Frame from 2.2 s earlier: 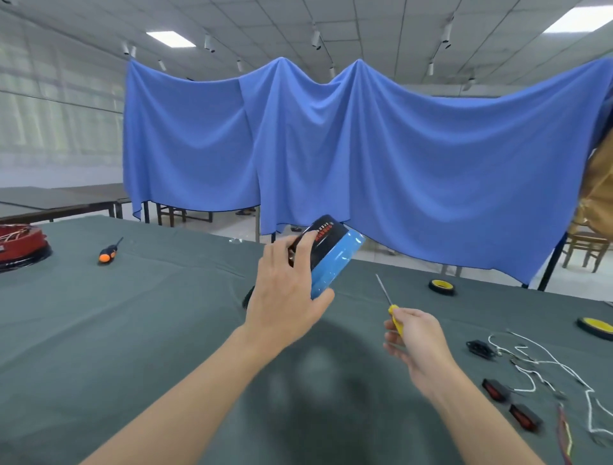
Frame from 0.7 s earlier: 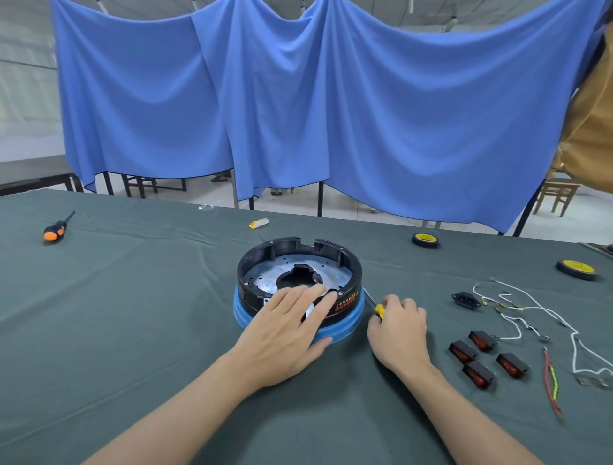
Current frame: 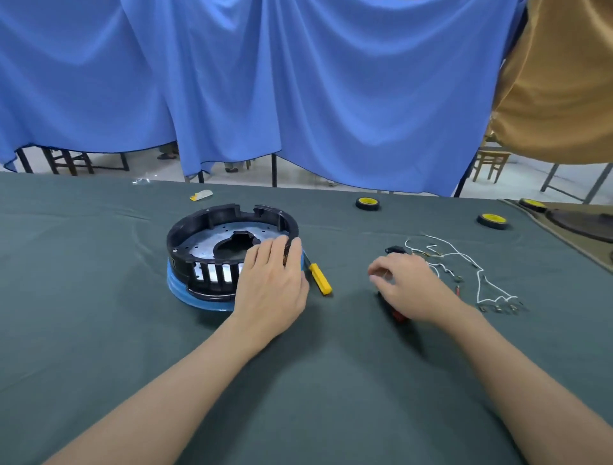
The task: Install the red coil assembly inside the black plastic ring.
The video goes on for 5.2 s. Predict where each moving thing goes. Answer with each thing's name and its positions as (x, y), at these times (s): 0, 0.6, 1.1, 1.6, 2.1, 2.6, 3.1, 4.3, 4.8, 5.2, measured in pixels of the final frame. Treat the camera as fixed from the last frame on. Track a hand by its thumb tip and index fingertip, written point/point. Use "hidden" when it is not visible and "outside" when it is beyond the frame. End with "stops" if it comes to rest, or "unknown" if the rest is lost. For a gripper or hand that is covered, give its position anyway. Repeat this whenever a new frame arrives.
round blue base with black plastic ring: (233, 255) (236, 258) (234, 259) (229, 255) (226, 259) (227, 264) (230, 262) (220, 262) stops
black and red rocker switch: (387, 294) (386, 291) (372, 268) (285, 246) (273, 253) (276, 246) (246, 238) (279, 263) (272, 267) (270, 266)
left hand: (293, 279)/(285, 249) (288, 287)/(285, 263) (284, 284)/(284, 265) (274, 258)/(256, 245) (270, 254)/(260, 251) (254, 251)/(247, 249) (227, 247)/(217, 277) (257, 254)/(254, 252) (250, 255)/(238, 265) (253, 255)/(242, 265)
right hand: (372, 275)/(370, 276) (382, 290)/(378, 281) (365, 271)/(368, 258) (288, 238)/(281, 237) (305, 222)/(274, 243) (282, 240)/(275, 233) (249, 232)/(242, 233) (279, 266)/(272, 248) (267, 270)/(270, 258) (268, 270)/(269, 258)

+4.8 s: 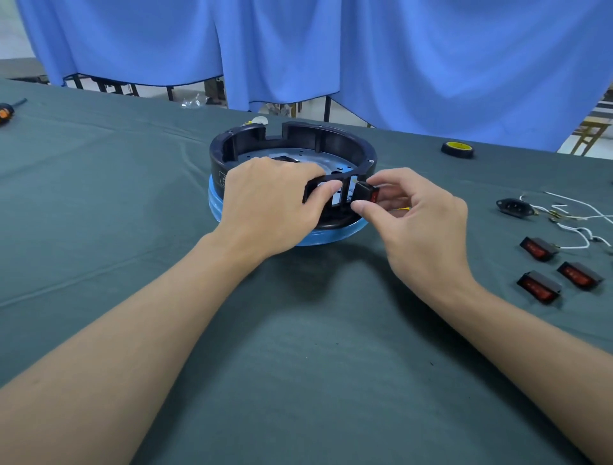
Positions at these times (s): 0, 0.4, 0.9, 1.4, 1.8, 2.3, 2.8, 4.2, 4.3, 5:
black and red rocker switch: (367, 193) (363, 191) (361, 190) (358, 193) (357, 199) (356, 198) (354, 194) (353, 196) (354, 195) (360, 189)
left hand: (336, 172)/(313, 189) (341, 172)/(319, 189) (341, 171)/(323, 185) (339, 172)/(317, 190) (350, 173)/(338, 181) (360, 180)/(352, 179) (351, 195)/(341, 175) (339, 175)/(317, 196) (338, 175)/(316, 195) (324, 179)/(315, 178)
right hand: (355, 198)/(363, 180) (358, 197)/(359, 182) (364, 194)/(363, 189) (367, 186)/(357, 183) (360, 188)/(348, 179) (359, 189)/(346, 177) (352, 202)/(343, 177) (356, 181)/(341, 178) (355, 178)/(341, 176) (419, 191)/(408, 193)

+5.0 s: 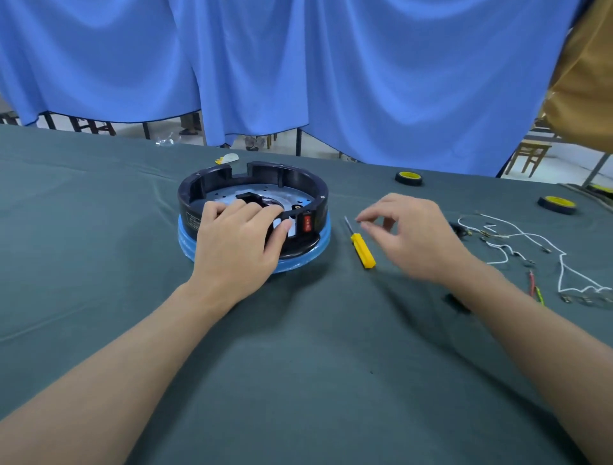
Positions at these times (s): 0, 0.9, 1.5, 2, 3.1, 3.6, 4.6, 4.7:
black and red rocker switch: (458, 303) (444, 293) (375, 250) (321, 201) (302, 228) stops
left hand: (281, 217)/(274, 215) (290, 221)/(276, 214) (290, 225)/(280, 214) (291, 225)/(281, 216) (286, 213)/(282, 223) (301, 210)/(286, 221) (299, 206)/(290, 218) (298, 206)/(289, 217)
right hand: (363, 223)/(355, 225) (441, 310)/(432, 291) (377, 264)/(365, 241) (323, 211)/(325, 193) (299, 230)/(305, 219) (307, 243)/(309, 244) (308, 235)/(310, 234) (309, 236)/(314, 236)

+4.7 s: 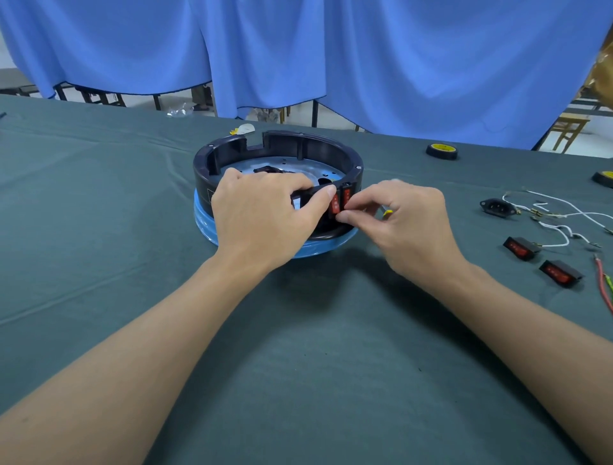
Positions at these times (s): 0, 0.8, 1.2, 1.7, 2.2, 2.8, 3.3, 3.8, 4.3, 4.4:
left hand: (330, 176)/(317, 190) (336, 192)/(312, 196) (328, 181)/(312, 197) (328, 179)/(316, 193) (331, 177)/(313, 193) (330, 199)/(311, 194) (332, 200)/(310, 190) (333, 199)/(307, 193) (333, 178)/(307, 198) (334, 177)/(308, 195)
right hand: (339, 211)/(345, 211) (331, 190)/(322, 184) (334, 188)/(323, 184) (350, 178)/(340, 179) (348, 179)/(336, 178) (333, 184)/(322, 180) (335, 186)/(323, 181) (332, 183)/(322, 183) (337, 208)/(327, 180) (337, 206)/(328, 179)

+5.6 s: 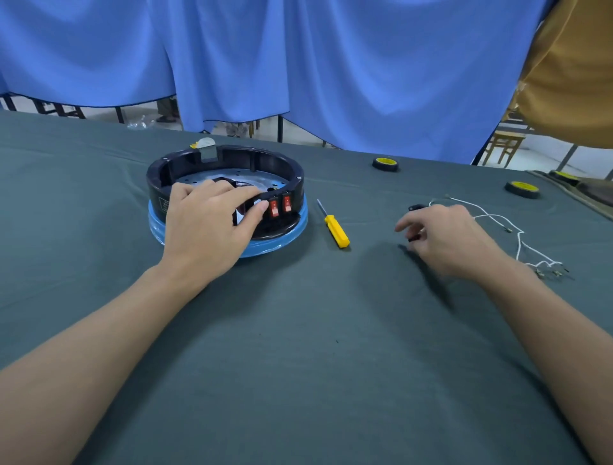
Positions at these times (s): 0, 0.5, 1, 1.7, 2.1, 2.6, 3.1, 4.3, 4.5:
black and red rocker switch: (414, 237) (409, 240) (357, 217) (311, 226) (283, 208) (242, 209) (236, 216) (236, 212) (236, 210)
left hand: (261, 196)/(258, 189) (261, 195)/(258, 187) (261, 197)/(258, 188) (260, 197)/(256, 186) (259, 206)/(253, 193) (233, 193)/(249, 197) (245, 193)/(255, 192) stops
right hand: (411, 242)/(395, 232) (409, 241)/(394, 236) (365, 233)/(362, 184) (329, 248)/(319, 215) (308, 235)/(305, 204) (279, 224)/(269, 200) (272, 222)/(258, 205) (266, 215)/(260, 203) (264, 214)/(258, 202)

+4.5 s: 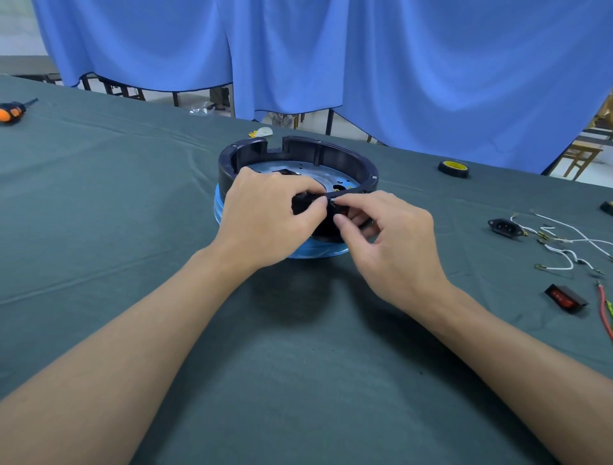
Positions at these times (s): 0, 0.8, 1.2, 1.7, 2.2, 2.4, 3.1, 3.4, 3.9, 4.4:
left hand: (326, 190)/(330, 192) (335, 183)/(339, 191) (343, 204)/(334, 187) (334, 214)/(327, 189) (338, 198)/(317, 194) (336, 197)/(317, 196) (338, 185)/(327, 189) (344, 185)/(332, 184) (342, 187)/(335, 189) (334, 184)/(331, 190)
right hand: (341, 215)/(335, 201) (340, 198)/(337, 188) (338, 202)/(329, 187) (341, 194)/(328, 187) (342, 194)/(331, 186) (340, 196)/(331, 186) (358, 188)/(344, 182) (361, 192)/(349, 182) (354, 190)/(341, 184) (368, 188)/(355, 177)

